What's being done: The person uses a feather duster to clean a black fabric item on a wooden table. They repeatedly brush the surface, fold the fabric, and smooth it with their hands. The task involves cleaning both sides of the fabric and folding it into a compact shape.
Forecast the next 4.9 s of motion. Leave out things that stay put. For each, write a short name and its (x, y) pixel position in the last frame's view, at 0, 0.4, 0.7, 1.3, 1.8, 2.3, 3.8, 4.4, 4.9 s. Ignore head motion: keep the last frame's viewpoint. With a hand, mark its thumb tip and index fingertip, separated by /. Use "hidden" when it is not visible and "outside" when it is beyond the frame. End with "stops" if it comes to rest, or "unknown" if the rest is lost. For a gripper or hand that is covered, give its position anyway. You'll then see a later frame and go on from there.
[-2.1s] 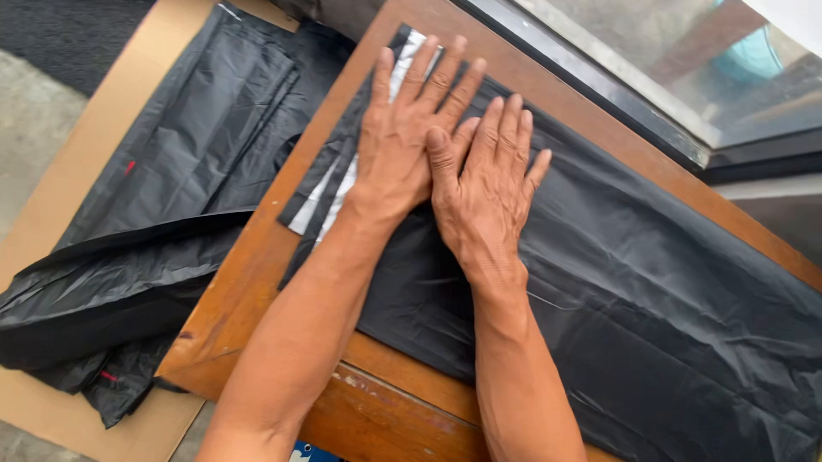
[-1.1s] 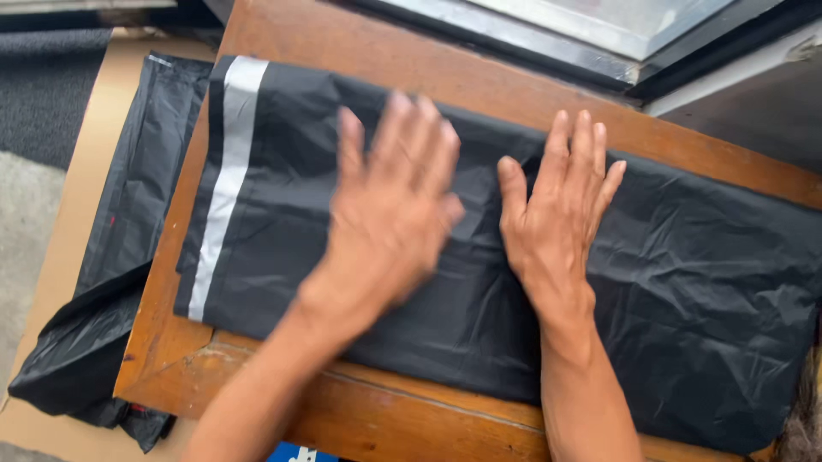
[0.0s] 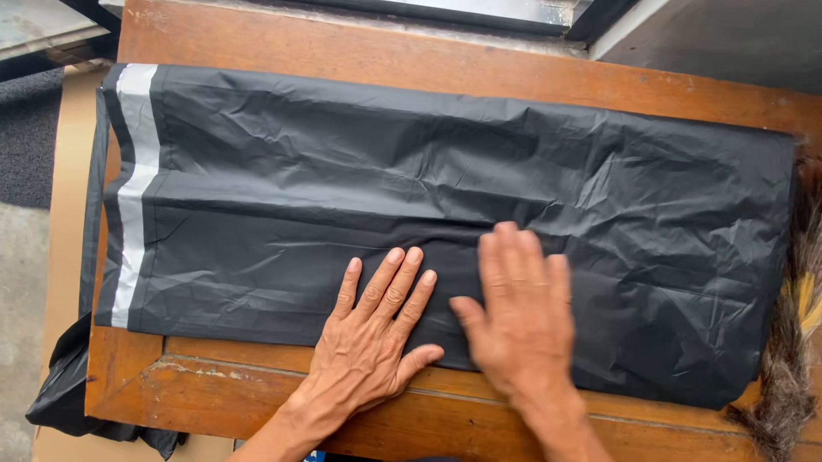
black fabric garment with reflective stripe: (443, 225) (446, 234) (449, 241) (464, 239) (443, 232) (417, 233) (395, 221) (426, 223) (443, 215)
left hand: (446, 353)/(433, 273) (456, 339)/(456, 281) (598, 387)/(612, 311) (591, 361)/(601, 287) (540, 339)/(545, 270) (444, 316)/(440, 250) (317, 277)/(301, 219) (354, 356)/(369, 326) (400, 357)/(405, 317)
right hand: (460, 299)/(494, 239) (625, 300)/(685, 255) (607, 296)/(664, 252) (663, 351)/(727, 297) (574, 323)/(636, 270) (480, 327)/(531, 266) (453, 264)/(496, 199) (592, 391)/(586, 325) (599, 301)/(577, 292)

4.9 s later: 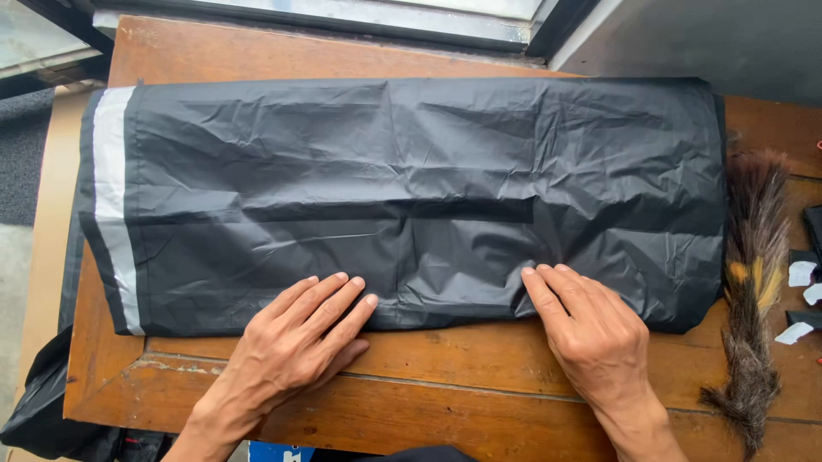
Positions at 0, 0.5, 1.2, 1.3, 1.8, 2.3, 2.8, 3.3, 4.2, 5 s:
black fabric garment with reflective stripe: (405, 205) (402, 209) (366, 207) (372, 213) (381, 334) (372, 357) (378, 316) (380, 224) (294, 250) (340, 246)
left hand: (368, 338)/(372, 300) (337, 291)/(354, 279) (311, 264)/(324, 273) (307, 278)/(325, 266) (190, 390)/(236, 387) (190, 261)/(228, 210) (232, 241)/(224, 201) (176, 236)/(188, 239) (498, 332)/(518, 214) (523, 330)/(543, 222)
right hand: (548, 279)/(529, 272) (589, 296)/(551, 266) (552, 268)/(514, 240) (565, 281)/(521, 245) (672, 431)/(577, 343) (543, 296)/(551, 271) (585, 275)/(578, 192) (664, 248)/(649, 251) (512, 308)/(545, 256) (728, 349)/(805, 324)

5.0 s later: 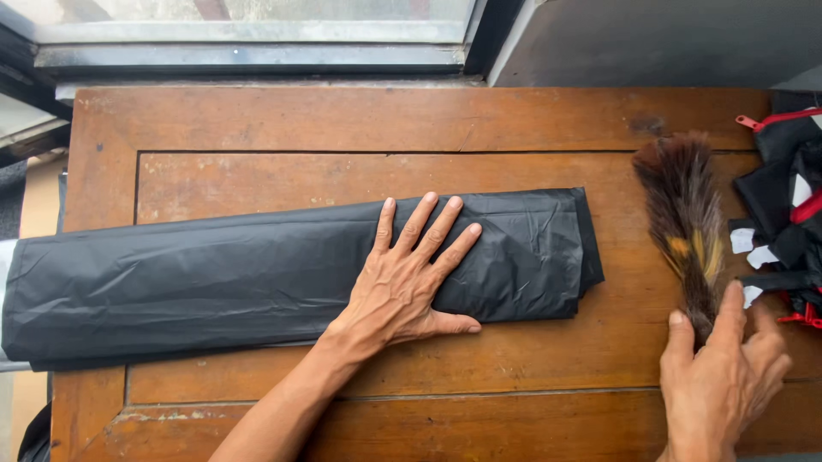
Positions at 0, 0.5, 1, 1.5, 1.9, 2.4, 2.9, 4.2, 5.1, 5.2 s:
black fabric garment with reflective stripe: (295, 276) (316, 276) (317, 274) (325, 277) (301, 281) (316, 279) (322, 277) (397, 259) (401, 244) (402, 245)
brown feather duster: (691, 257) (497, 281) (514, 268) (409, 273) (516, 245) (559, 240) (582, 239) (594, 242) (427, 247) (473, 232)
left hand: (480, 331)/(479, 227) (493, 329)/(451, 266) (502, 329)/(476, 249) (441, 333)/(421, 247) (438, 335)/(409, 231) (447, 330)/(421, 231) (449, 329)/(422, 230) (443, 323)/(441, 251) (439, 315)/(405, 285) (439, 314)/(401, 287)
right hand: (675, 321)/(734, 287) (508, 351)/(504, 303) (533, 336)/(527, 290) (444, 350)/(448, 297) (540, 312)/(550, 267) (581, 303)/(585, 262) (602, 305)/(610, 267) (601, 307)/(610, 267) (483, 319)/(478, 276) (514, 296)/(515, 253)

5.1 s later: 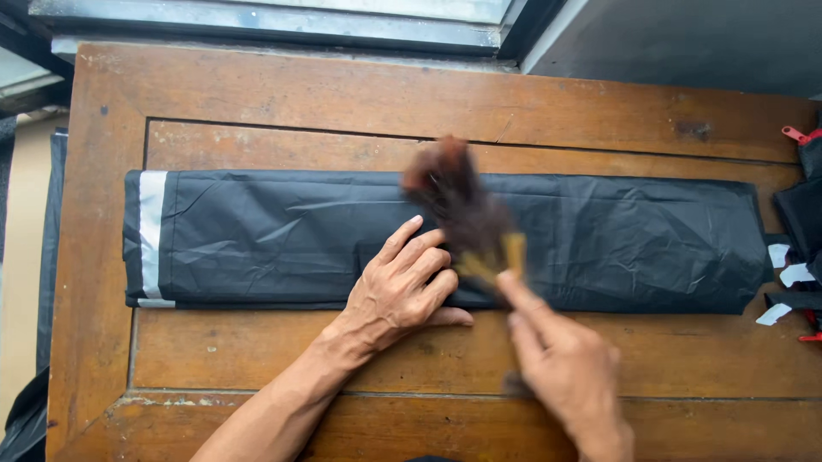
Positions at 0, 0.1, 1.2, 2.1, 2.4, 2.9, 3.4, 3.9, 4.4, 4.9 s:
black fabric garment with reflective stripe: (443, 240) (444, 241) (431, 244) (359, 248) (391, 239) (359, 251) (299, 270) (248, 271) (293, 263) (271, 257)
brown feather duster: (488, 250) (539, 236) (447, 254) (364, 190) (393, 184) (407, 182) (212, 236) (165, 246) (198, 232) (233, 286)
left hand: (482, 319)/(443, 284) (480, 318)/(439, 285) (460, 315)/(450, 261) (394, 268)/(406, 242) (454, 315)/(387, 213) (222, 259)/(139, 198) (153, 251)/(85, 209) (93, 249)/(108, 218) (154, 205)/(129, 163) (158, 209)/(131, 161)
right hand: (517, 322)/(514, 277) (551, 301)/(555, 255) (481, 331)/(469, 285) (400, 255)/(401, 213) (409, 243)/(407, 206) (426, 243)/(424, 201) (237, 306)/(220, 256) (165, 334)/(164, 272) (208, 313)/(211, 248) (233, 354)/(218, 296)

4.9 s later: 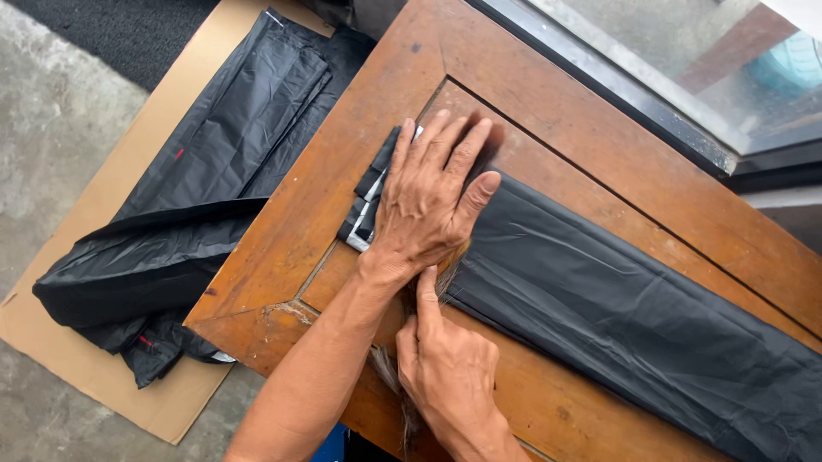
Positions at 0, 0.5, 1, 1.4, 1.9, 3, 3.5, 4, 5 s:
black fabric garment with reflective stripe: (584, 285) (616, 309) (658, 331) (706, 354) (672, 340) (623, 320) (623, 318) (613, 311) (598, 301)
brown feather duster: (447, 263) (559, 287) (782, 404) (633, 329) outside (659, 366) (639, 355) (742, 376) (645, 371)
left hand: (494, 181)/(487, 124) (513, 197)/(508, 140) (525, 201)/(526, 148) (674, 336)/(711, 260) (669, 356)/(705, 300) (627, 395)/(670, 357) (640, 397)/(676, 353) (627, 393)/(682, 365) (652, 398)/(679, 357)
right hand: (413, 324)/(430, 264) (508, 366)/(541, 307) (718, 461)/(759, 418) (580, 401)/(618, 346) outside/(817, 452) (635, 448)/(662, 405) (607, 431)/(633, 382) (695, 434)/(723, 396) (652, 458)/(671, 414)

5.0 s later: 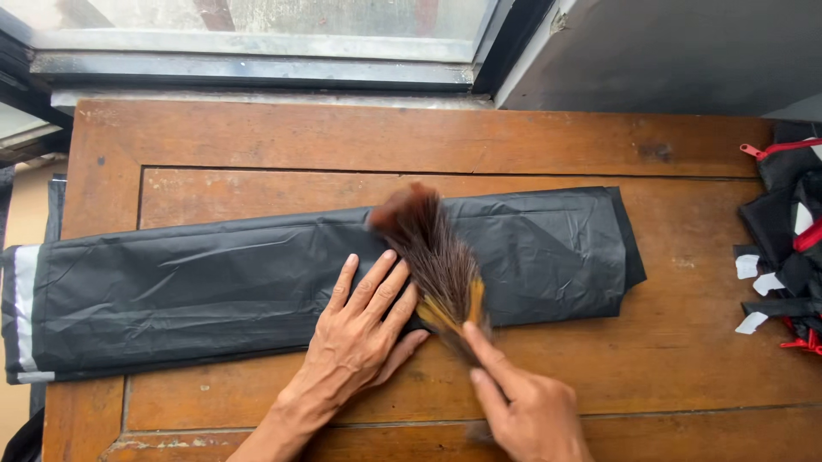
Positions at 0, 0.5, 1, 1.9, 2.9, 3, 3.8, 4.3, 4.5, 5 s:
black fabric garment with reflective stripe: (327, 280) (314, 286) (306, 284) (259, 279) (297, 268) (297, 271) (271, 301) (282, 296) (283, 298) (287, 292)
brown feather duster: (450, 298) (440, 327) (523, 349) (217, 365) (654, 293) (662, 285) (541, 297) (517, 307) (590, 273) (621, 281)
left hand: (428, 327)/(420, 283) (391, 333)/(393, 302) (378, 330)/(383, 300) (339, 328)/(354, 309) (399, 325)/(386, 308) (444, 332)/(410, 299) (536, 323)/(526, 241) (518, 331)/(507, 239) (540, 320)/(516, 234) (577, 314)/(555, 226)
right hand: (489, 368)/(483, 321) (490, 407)/(478, 354) (557, 430)/(549, 379) (274, 399)/(280, 371) (629, 362)/(655, 332) (634, 354)/(658, 322) (543, 383)/(561, 331) (549, 376)/(558, 329) (586, 351)/(596, 311) (616, 359)/(632, 318)

